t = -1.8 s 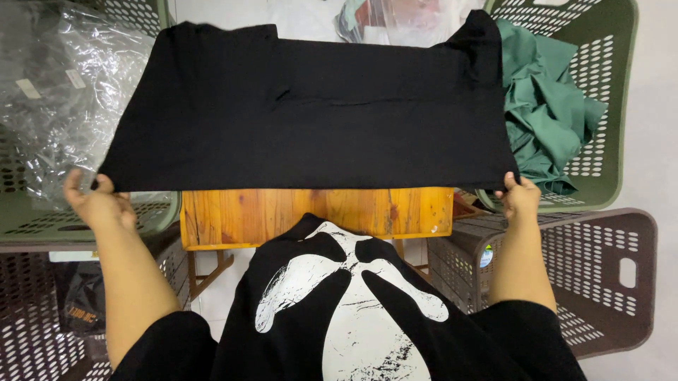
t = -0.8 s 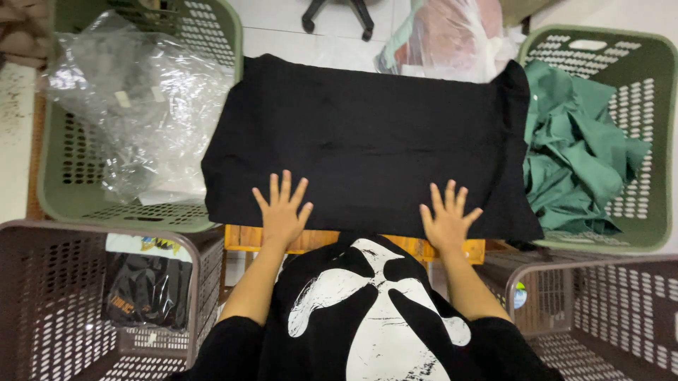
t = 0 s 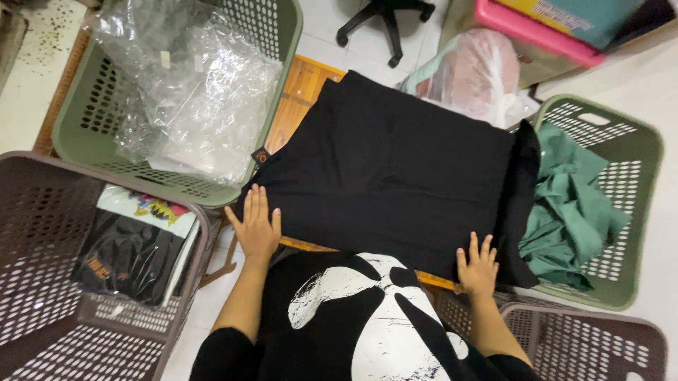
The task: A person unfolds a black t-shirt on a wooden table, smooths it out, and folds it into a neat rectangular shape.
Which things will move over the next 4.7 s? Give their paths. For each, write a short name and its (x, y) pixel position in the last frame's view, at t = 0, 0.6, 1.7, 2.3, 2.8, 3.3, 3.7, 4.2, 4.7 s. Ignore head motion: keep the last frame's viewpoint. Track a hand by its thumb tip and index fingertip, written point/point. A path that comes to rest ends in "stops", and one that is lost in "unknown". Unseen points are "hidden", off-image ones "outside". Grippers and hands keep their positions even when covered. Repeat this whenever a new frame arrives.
black t-shirt: (392, 182) (390, 183) (392, 182) (394, 181) (393, 179) (395, 178) (394, 174) (392, 162) (390, 162)
left hand: (277, 211)/(262, 188) (295, 214)/(294, 188) (303, 199)/(282, 191) (292, 192)/(267, 183) (295, 215)/(278, 202) (253, 191)/(253, 180) (299, 140)/(297, 136) (282, 99)/(278, 100) (278, 176)/(276, 148)
right hand: (460, 250)/(473, 235) (368, 129)/(371, 108) (329, 236)/(317, 215) (326, 242)/(310, 224) (325, 245)/(313, 236) (319, 247)/(313, 238) (312, 236)/(311, 233) (309, 231)/(312, 229) (330, 210)/(339, 188)

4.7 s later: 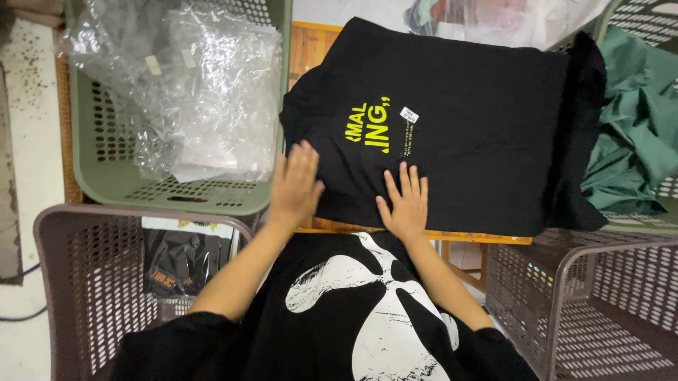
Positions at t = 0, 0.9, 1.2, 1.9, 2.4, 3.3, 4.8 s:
black t-shirt: (440, 135) (444, 138) (452, 144) (459, 152) (470, 155) (461, 132) (498, 122)
left hand: (318, 177)/(309, 148) (357, 199)/(363, 176) (352, 202)/(353, 175) (409, 216)/(401, 187) (353, 203)/(335, 184) (386, 25)/(372, 17) (364, 45)/(359, 7)
right hand: (379, 199)/(383, 174) (457, 212)/(462, 187) (576, 194)/(601, 184) (628, 208)/(634, 219) (654, 216)/(655, 230) (597, 52)/(598, 42) outside

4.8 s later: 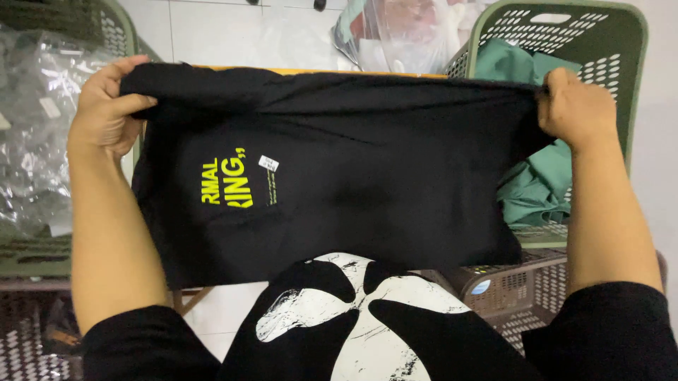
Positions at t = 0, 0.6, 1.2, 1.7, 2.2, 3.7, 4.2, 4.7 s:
black t-shirt: (334, 169) (323, 247) (316, 248) (311, 245) (327, 241) (313, 237) (321, 238) (320, 235)
left hand: (156, 105)/(145, 65) (142, 292)/(124, 274) (183, 327)/(188, 319) (238, 271)/(222, 252) (249, 236)/(230, 241) (160, 213)/(138, 206) (157, 207)/(153, 213) (158, 189)/(155, 190)
right hand: (537, 98)/(553, 86) (551, 213)/(532, 177) (524, 260)/(514, 234) (422, 230)/(431, 208) (411, 228)/(421, 200) (380, 228)/(382, 203) stops

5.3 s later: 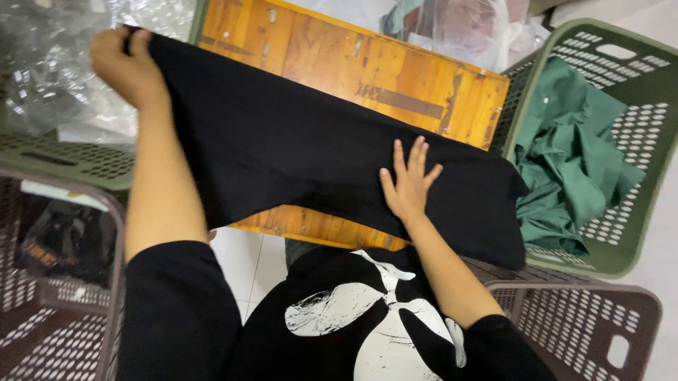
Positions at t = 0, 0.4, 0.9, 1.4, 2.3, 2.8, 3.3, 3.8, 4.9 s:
black t-shirt: (328, 153) (336, 152) (337, 156) (353, 163) (351, 149) (364, 152) (354, 159) (346, 159) (328, 165)
left hand: (144, 35)/(120, 32) (284, 123)/(269, 93) (310, 177)/(317, 148) (316, 194)/(318, 158) (335, 123)/(326, 92) (376, 189)/(379, 159) (373, 199)/(376, 166) (331, 203)/(322, 168) (234, 223)/(220, 184)
right hand: (384, 170)/(398, 142) (382, 183)/(392, 154) (504, 218)/(527, 216) (539, 201)/(541, 204) (560, 171)/(554, 172) (534, 208)/(549, 219) (514, 227)/(520, 224) (511, 228)/(523, 230) (258, 205)/(257, 192)

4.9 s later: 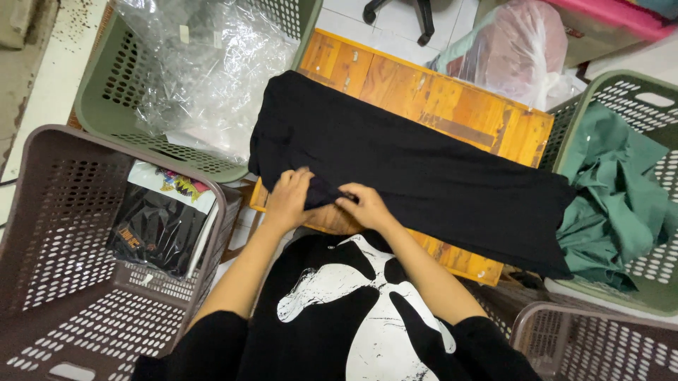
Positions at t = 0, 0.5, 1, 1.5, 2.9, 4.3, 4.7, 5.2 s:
black t-shirt: (403, 171) (396, 168) (401, 166) (395, 169) (405, 185) (413, 172) (409, 176) (445, 187)
left hand: (315, 214)/(311, 179) (294, 141)/(289, 93) (278, 143)/(263, 91) (255, 162)/(261, 125) (302, 177)/(299, 149) (348, 130)/(349, 106) (424, 199)/(426, 168) (425, 199)/(421, 168)
right hand: (338, 201)/(338, 189) (381, 157)/(380, 148) (386, 166)/(398, 147) (395, 179)/(411, 160) (379, 190)/(395, 167) (512, 194)/(532, 178) (554, 227)/(543, 240) (617, 244)/(617, 243)

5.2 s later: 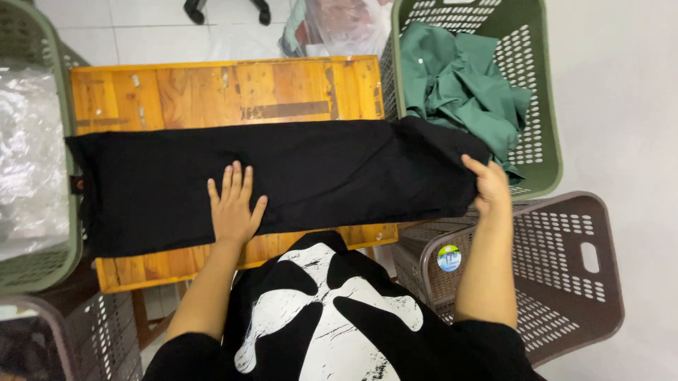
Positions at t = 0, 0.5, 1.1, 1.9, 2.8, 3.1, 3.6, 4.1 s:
black t-shirt: (281, 178) (215, 180) (213, 183) (213, 185) (217, 180) (213, 180) (211, 181) (218, 180)
left hand: (267, 199)/(249, 169) (238, 166)/(259, 160) (246, 189)/(230, 173) (274, 212)/(267, 182) (239, 203)/(230, 199) (229, 197)/(219, 186) (251, 191)/(240, 165) (253, 187)/(239, 161)
right hand: (461, 156)/(465, 154) (244, 212)/(251, 175) (299, 201)/(307, 175) (301, 212)/(307, 184) (286, 228)/(269, 215) (280, 227)/(265, 213) (291, 200)/(285, 175) (334, 173)/(341, 151)

